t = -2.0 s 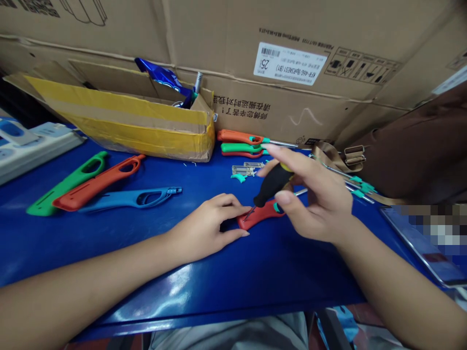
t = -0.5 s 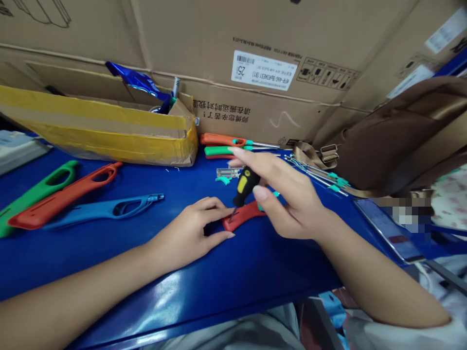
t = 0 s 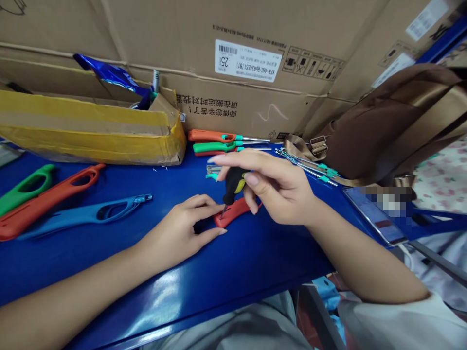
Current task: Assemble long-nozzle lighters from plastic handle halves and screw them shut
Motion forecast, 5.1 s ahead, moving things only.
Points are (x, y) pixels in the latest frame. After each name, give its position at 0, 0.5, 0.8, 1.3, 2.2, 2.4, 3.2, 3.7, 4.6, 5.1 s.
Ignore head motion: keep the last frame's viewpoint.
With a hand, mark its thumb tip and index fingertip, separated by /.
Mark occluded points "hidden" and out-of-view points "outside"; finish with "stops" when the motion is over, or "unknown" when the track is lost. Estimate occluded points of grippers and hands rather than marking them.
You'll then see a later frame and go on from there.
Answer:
black and yellow screwdriver: (234, 183) (239, 184) (233, 182) (230, 182) (223, 191) (224, 189) (321, 113) (297, 168) (302, 176) (302, 176)
red long-nozzle lighter: (237, 210) (237, 211) (237, 210) (236, 210) (238, 210) (239, 209) (232, 212) (236, 208) (228, 202) (238, 177)
left hand: (226, 228)/(231, 212) (226, 229)/(230, 216) (224, 229)/(231, 212) (224, 229)/(231, 214) (226, 228)/(231, 213) (226, 228)/(230, 214) (209, 227)/(212, 211) (217, 213)/(227, 201) (216, 211)/(222, 208) (231, 184)/(232, 178)
right hand: (245, 179)/(214, 168) (231, 195)/(219, 166) (228, 191)/(217, 158) (228, 192)/(217, 159) (235, 193)/(208, 177) (234, 192)/(213, 179) (313, 107)/(322, 101) (295, 174)/(295, 167) (259, 196)/(254, 200) (259, 176)/(255, 174)

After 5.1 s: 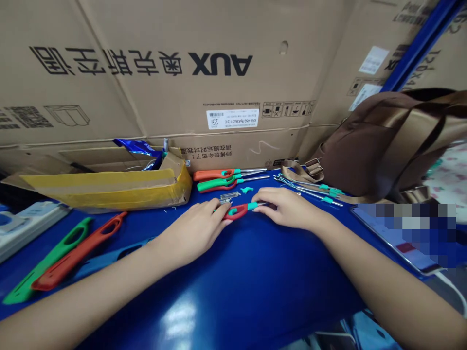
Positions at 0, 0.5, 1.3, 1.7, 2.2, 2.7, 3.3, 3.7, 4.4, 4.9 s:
red long-nozzle lighter: (236, 212) (230, 184) (228, 192) stops
left hand: (230, 220)/(232, 213) (231, 187)/(226, 187) (233, 196)/(231, 195) (232, 197)/(232, 191) (226, 196)/(228, 190) (236, 217)/(236, 206) (234, 229)/(243, 210) (223, 230)/(241, 210) (231, 221)/(237, 208) (223, 224)/(242, 208)
right hand: (255, 208)/(252, 207) (246, 206)/(241, 192) (234, 215)/(228, 204) (243, 214)/(234, 204) (253, 203)/(245, 200) (305, 182)/(307, 182) (325, 194)/(328, 190) (327, 195)/(331, 191) (341, 200)/(341, 196) (261, 204)/(260, 206)

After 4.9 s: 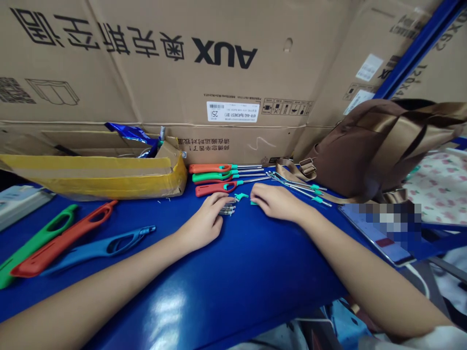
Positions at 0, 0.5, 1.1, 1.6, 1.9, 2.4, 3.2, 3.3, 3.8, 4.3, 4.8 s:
blue plastic handle half: (101, 248) (101, 248) (101, 248) (101, 248) (101, 248) (159, 242) (222, 251) (222, 251) (227, 236) (229, 235) (236, 211)
blue plastic handle half: hidden hidden hidden hidden hidden hidden hidden hidden (227, 241) (228, 241) (221, 231)
small teal plastic trigger: (253, 202) (252, 205) (250, 208) (245, 202) (242, 202) (243, 202) stops
left hand: (217, 216)/(237, 201) (216, 220)/(222, 204) (231, 224)/(239, 207) (232, 226)/(236, 201) (168, 236)/(180, 203) (197, 268)/(221, 227) (217, 262)/(228, 234) (209, 263)/(223, 233) (215, 251)/(221, 232) (216, 249)/(221, 227) (210, 241)/(211, 207)
right hand: (255, 198)/(254, 201) (233, 222)/(227, 211) (250, 211)/(254, 210) (245, 201)/(249, 202) (246, 202)/(246, 203) (248, 202)/(246, 200) (249, 208)/(242, 206) (249, 209)/(243, 208) (242, 251)/(243, 231) (242, 248)/(243, 232) (249, 207)/(253, 218)

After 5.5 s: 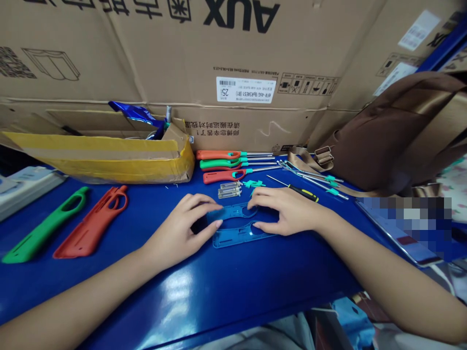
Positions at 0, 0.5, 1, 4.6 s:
blue plastic handle half: (228, 213) (228, 211) (237, 208) (237, 208)
metal nozzle tube with wires: hidden hidden (321, 176) (308, 149)
left hand: (220, 223)/(224, 210) (213, 229)/(231, 222) (224, 256)/(236, 226) (282, 148)/(278, 144)
right hand: (256, 225)/(252, 214) (251, 216)/(252, 213) (319, 176)/(316, 177) (307, 150)/(308, 157)

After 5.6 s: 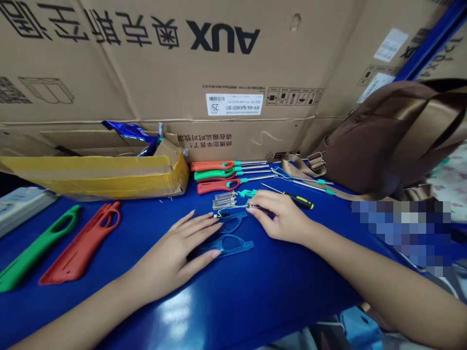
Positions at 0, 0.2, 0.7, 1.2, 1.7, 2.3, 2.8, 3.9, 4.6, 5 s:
metal nozzle tube with wires: (250, 206) (247, 212) (245, 222) (252, 228) (247, 225) (247, 228) (252, 226) (248, 228) (252, 227) (255, 229)
left hand: (216, 252)/(229, 225) (212, 238)/(218, 221) (209, 230)/(204, 223) (216, 234)/(213, 227) (210, 233)/(217, 230) (212, 235)/(215, 225) (211, 236)/(215, 229) (210, 237)/(217, 231) (205, 236)/(212, 243) (204, 234)/(211, 242)
right hand: (251, 209)/(248, 213) (250, 217)/(245, 219) (246, 228)/(243, 228) (247, 234)/(256, 235) (246, 235)/(248, 232) (249, 234)/(244, 232) (251, 234)/(249, 228) (252, 229)/(252, 237) (246, 220)/(245, 239) (246, 220)/(247, 241)

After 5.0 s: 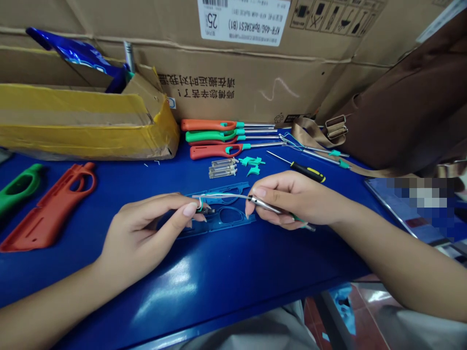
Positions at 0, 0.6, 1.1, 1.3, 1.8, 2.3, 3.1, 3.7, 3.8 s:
metal nozzle tube with wires: (261, 203) (257, 204) (256, 207) (256, 208) (252, 205) (249, 209) stops
left hand: (194, 206)/(204, 216) (201, 203)/(205, 202) (209, 217)/(211, 211) (208, 216)/(210, 210) (205, 222)/(209, 219) (207, 218)/(207, 213) (208, 221)/(214, 214) (211, 230)/(215, 208) (212, 230)/(215, 208)
right hand: (250, 191)/(250, 217) (255, 214)/(250, 216) (254, 218)/(258, 211) (255, 217)/(258, 210) (256, 207)/(253, 214) (254, 214)/(252, 214) (258, 207)/(252, 213) stops

